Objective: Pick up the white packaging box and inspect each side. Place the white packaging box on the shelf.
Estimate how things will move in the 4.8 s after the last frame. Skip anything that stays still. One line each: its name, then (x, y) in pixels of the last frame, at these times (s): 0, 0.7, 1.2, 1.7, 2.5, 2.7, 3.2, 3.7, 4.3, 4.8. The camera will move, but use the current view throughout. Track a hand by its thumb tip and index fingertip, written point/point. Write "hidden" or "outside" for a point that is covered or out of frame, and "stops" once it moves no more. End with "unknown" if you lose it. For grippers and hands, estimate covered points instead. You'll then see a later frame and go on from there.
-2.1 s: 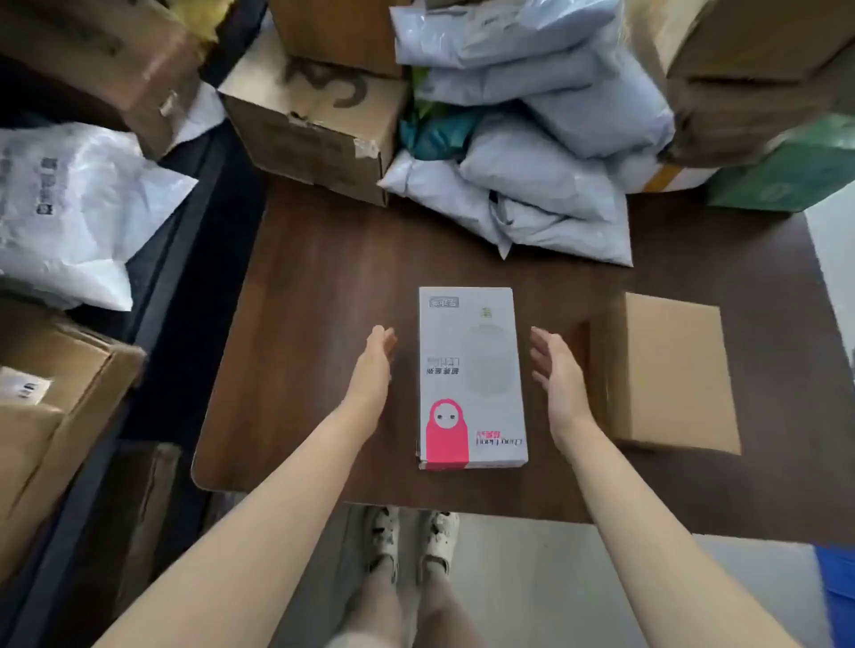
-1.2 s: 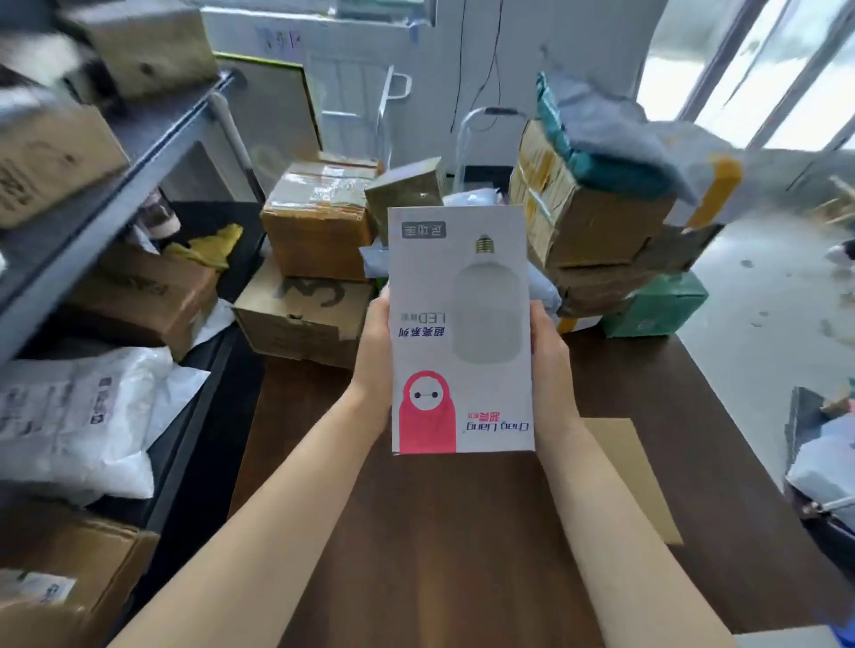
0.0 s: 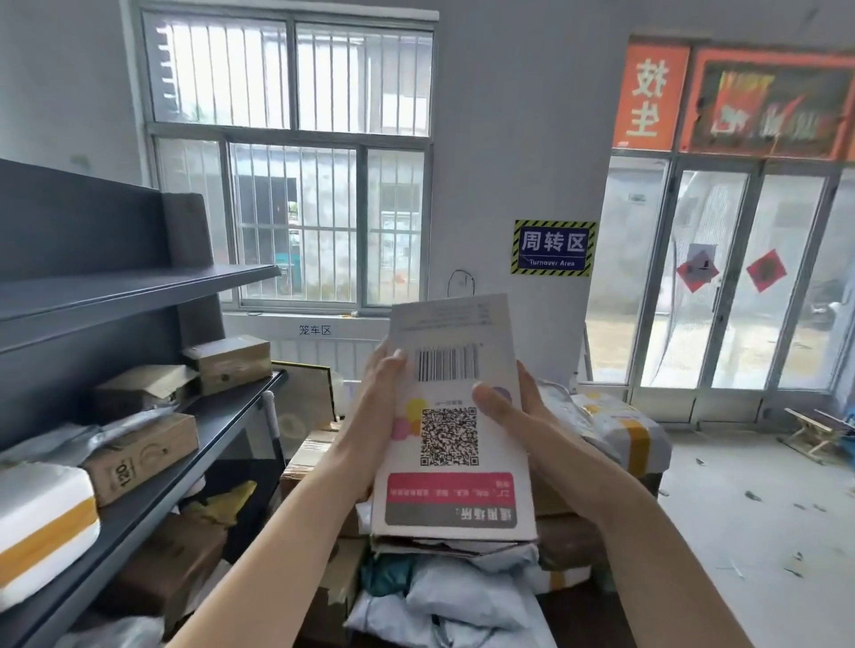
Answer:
white LED bulb packaging box: (454, 421) (453, 343) (410, 306) (460, 394) (520, 528) (490, 408) (551, 407) (490, 421) (379, 495) hidden
left hand: (405, 348)/(427, 348) (411, 316)/(422, 292) (347, 282)/(359, 217) (362, 329)/(314, 262) (400, 454)/(418, 466) (379, 386)/(403, 407) (483, 390)/(444, 361) (427, 364)/(413, 309) (189, 377)/(192, 255) unknown
right hand: (466, 384)/(485, 348) (507, 322)/(486, 322) (467, 329)/(472, 262) (504, 378)/(461, 314) (665, 361)/(593, 342) (784, 352)/(634, 292) (591, 357)/(569, 301) (542, 371)/(523, 305) (462, 346)/(401, 243) unknown

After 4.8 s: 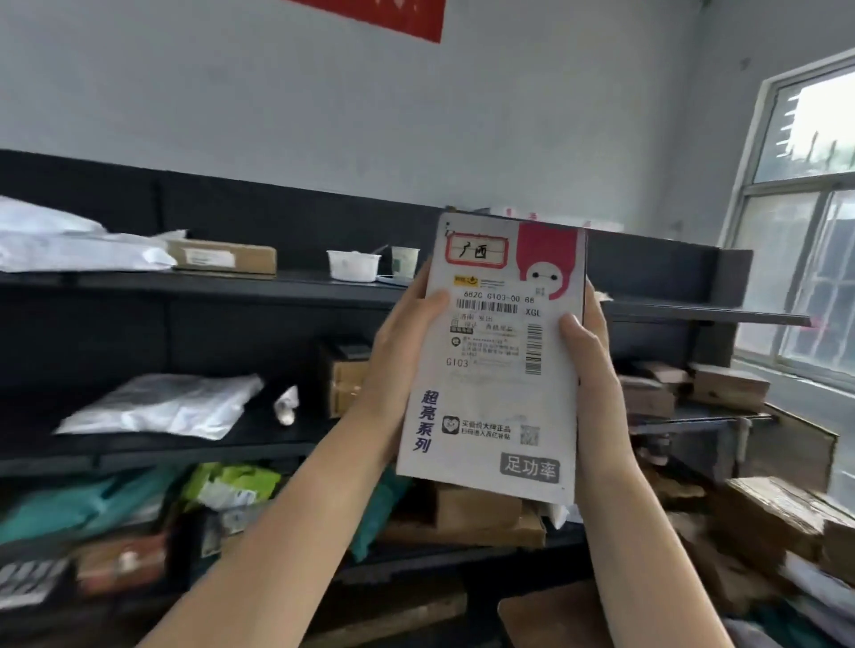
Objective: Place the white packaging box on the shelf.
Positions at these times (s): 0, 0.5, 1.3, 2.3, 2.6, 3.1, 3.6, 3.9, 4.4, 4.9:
white LED bulb packaging box: (497, 355) hidden hidden outside outside outside outside outside outside outside
left hand: (452, 301)/(471, 269) outside unknown
right hand: (552, 320)/(550, 275) outside unknown

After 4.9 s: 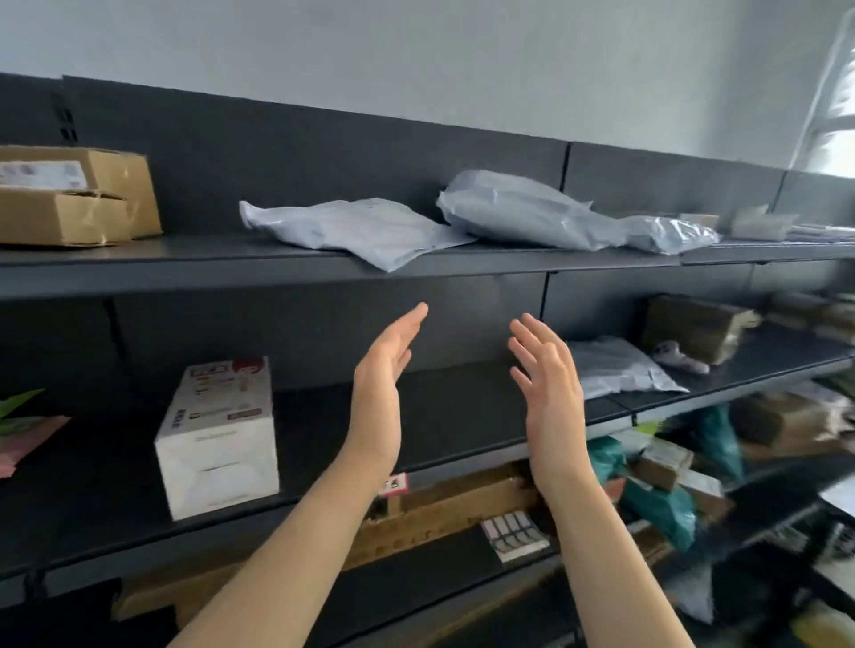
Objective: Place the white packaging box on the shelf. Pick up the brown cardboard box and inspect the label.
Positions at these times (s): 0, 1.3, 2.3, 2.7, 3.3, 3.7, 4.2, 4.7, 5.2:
left hand: (394, 332)/(433, 300) outside outside outside outside outside outside outside outside
right hand: (540, 337)/(518, 312) outside outside outside outside outside outside outside outside

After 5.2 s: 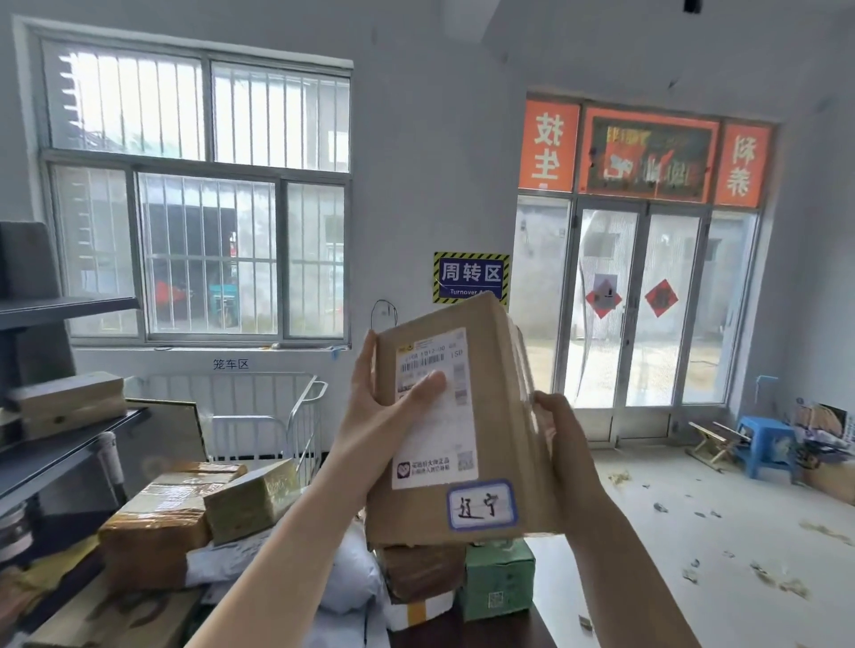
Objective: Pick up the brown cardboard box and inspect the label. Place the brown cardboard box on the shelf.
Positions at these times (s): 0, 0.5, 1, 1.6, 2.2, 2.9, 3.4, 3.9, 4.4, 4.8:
brown cardboard box: (457, 421) (473, 390) (441, 376) (179, 581) hidden hidden hidden hidden hidden hidden
left hand: (444, 386)/(378, 327) (432, 331)/(416, 308) (378, 328)/(384, 296) outside unknown
right hand: (516, 394)/(487, 399) (510, 363)/(532, 323) (497, 328)/(478, 317) (285, 429)/(222, 386) unknown

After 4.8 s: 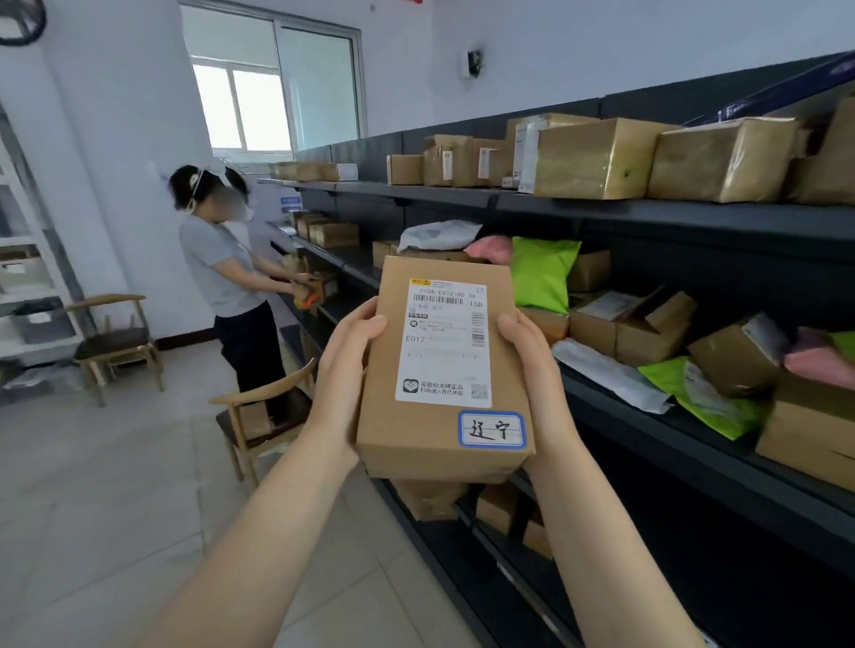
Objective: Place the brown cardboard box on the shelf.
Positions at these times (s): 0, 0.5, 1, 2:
brown cardboard box: (445, 369) (551, 339) (585, 371) (593, 480)
left hand: (380, 318)/(382, 296) (518, 299)/(533, 291) (560, 318)/(589, 315) (586, 442)/(597, 445)
right hand: (494, 320)/(494, 310) (597, 312)/(621, 308) (626, 347)/(662, 353) (632, 479)/(635, 478)

